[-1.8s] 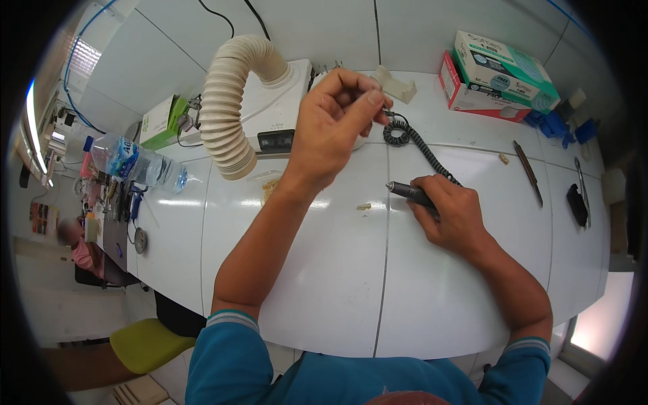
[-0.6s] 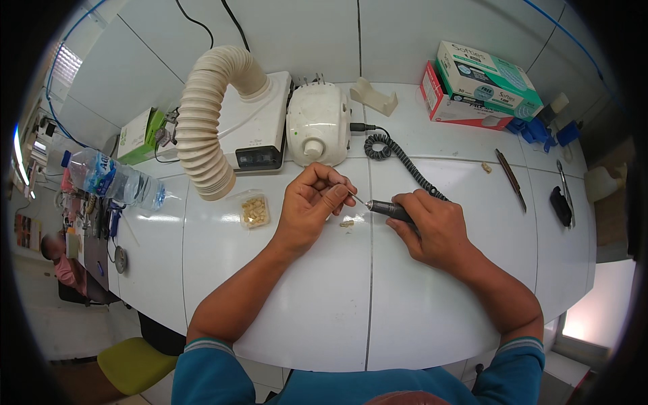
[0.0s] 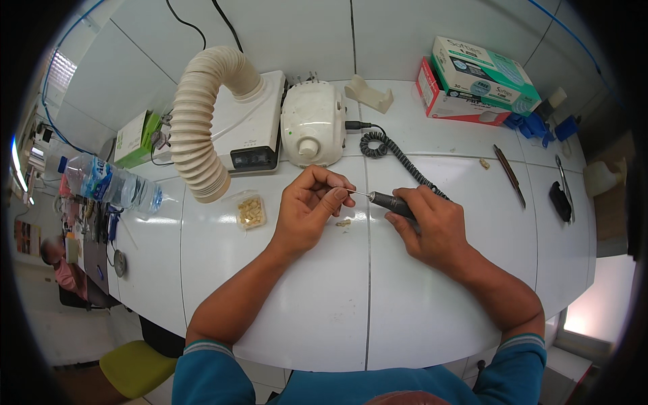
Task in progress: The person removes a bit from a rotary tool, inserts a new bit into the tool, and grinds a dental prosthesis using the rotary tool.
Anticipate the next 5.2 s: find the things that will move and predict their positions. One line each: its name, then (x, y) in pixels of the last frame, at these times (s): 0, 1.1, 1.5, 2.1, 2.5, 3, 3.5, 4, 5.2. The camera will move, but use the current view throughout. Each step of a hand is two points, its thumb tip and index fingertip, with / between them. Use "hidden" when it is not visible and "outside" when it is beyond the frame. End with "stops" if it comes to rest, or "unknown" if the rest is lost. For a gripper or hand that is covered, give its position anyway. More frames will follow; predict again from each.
black rotary tool handpiece: (397, 205) (393, 215) (395, 214) (394, 216) (395, 217) (392, 219) (395, 199) stops
thin metal grinding bit: (359, 193) (355, 210) (353, 211) (354, 211) (355, 213) (356, 216) (354, 186) (357, 203) (362, 194)
small ivory dental prosthesis: (343, 223) (343, 223) (343, 223) (343, 223) (343, 223) (343, 223) (343, 223) (342, 221) (339, 210)
left hand: (342, 190)/(338, 186) (356, 217)/(354, 206) (355, 218)/(356, 209) (358, 218)/(355, 208) (360, 220)/(358, 210) (359, 225)/(356, 217) (325, 176)/(326, 161) (335, 218)/(342, 205) (343, 212)/(344, 196)
right hand: (389, 216)/(399, 198) (384, 229)/(396, 206) (386, 226)/(402, 204) (386, 230)/(402, 211) (388, 229)/(402, 213) (394, 220)/(402, 216) (391, 212)/(403, 198) (393, 201)/(394, 191) (378, 205)/(391, 195)

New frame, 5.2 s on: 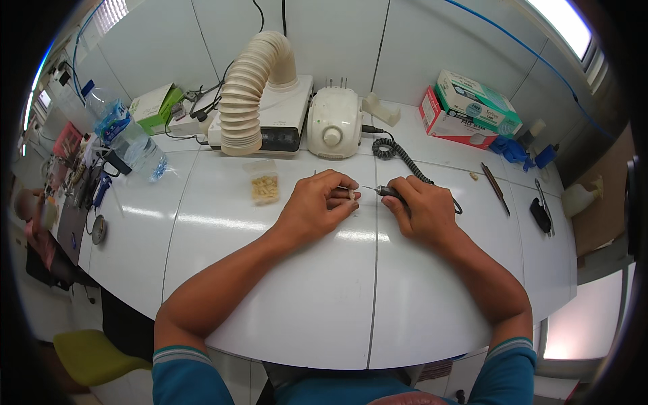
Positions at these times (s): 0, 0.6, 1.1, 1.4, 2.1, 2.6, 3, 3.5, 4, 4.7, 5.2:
thin metal grinding bit: (370, 188) (371, 188) (372, 187) (374, 185) (372, 186) (366, 201) stops
left hand: (351, 203)/(353, 189) (342, 193)/(349, 181) (333, 196)/(343, 190) (336, 190)/(351, 183) (355, 213)/(358, 190) (356, 212)/(355, 195) (354, 209)/(352, 198) (344, 196)/(347, 183) (356, 208)/(351, 187) (355, 208)/(350, 187) (356, 215)/(351, 194)
right hand: (384, 199)/(394, 192) (387, 201)/(397, 193) (389, 199)/(397, 192) (389, 198)/(397, 190) (388, 199)/(396, 191) (382, 212)/(391, 199) stops

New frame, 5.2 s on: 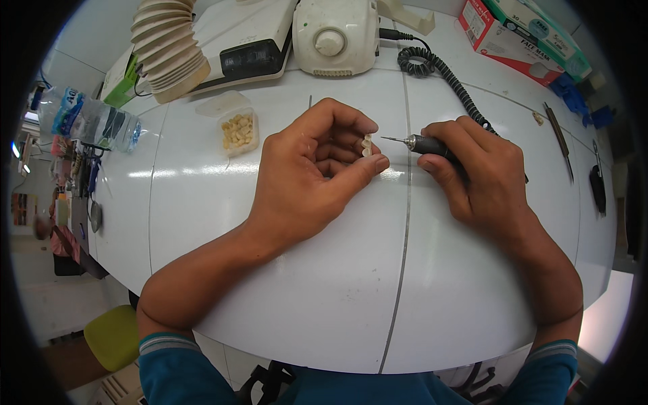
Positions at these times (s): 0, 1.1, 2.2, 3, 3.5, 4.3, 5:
black rotary tool handpiece: (433, 146) (428, 149) (423, 164) (418, 163) (418, 163) (417, 172) (415, 173)
thin metal grinding bit: (391, 139) (391, 142) (389, 161) (385, 160) (385, 160) (383, 170) (382, 171)
small ivory dental prosthesis: (367, 146) (371, 153) (375, 165) (373, 164) (371, 166) (371, 173) (370, 173)
left hand: (377, 163)/(367, 129) (386, 167)/(371, 145) (387, 181)/(370, 163) (385, 179)/(368, 164) (384, 182)/(368, 167) (385, 186)/(368, 171) unknown
right hand: (419, 160)/(435, 142) (415, 163)/(437, 151) (409, 178)/(441, 168) (408, 177)/(438, 166) (407, 181)/(437, 169) (407, 189)/(438, 175) (406, 190)/(439, 177)

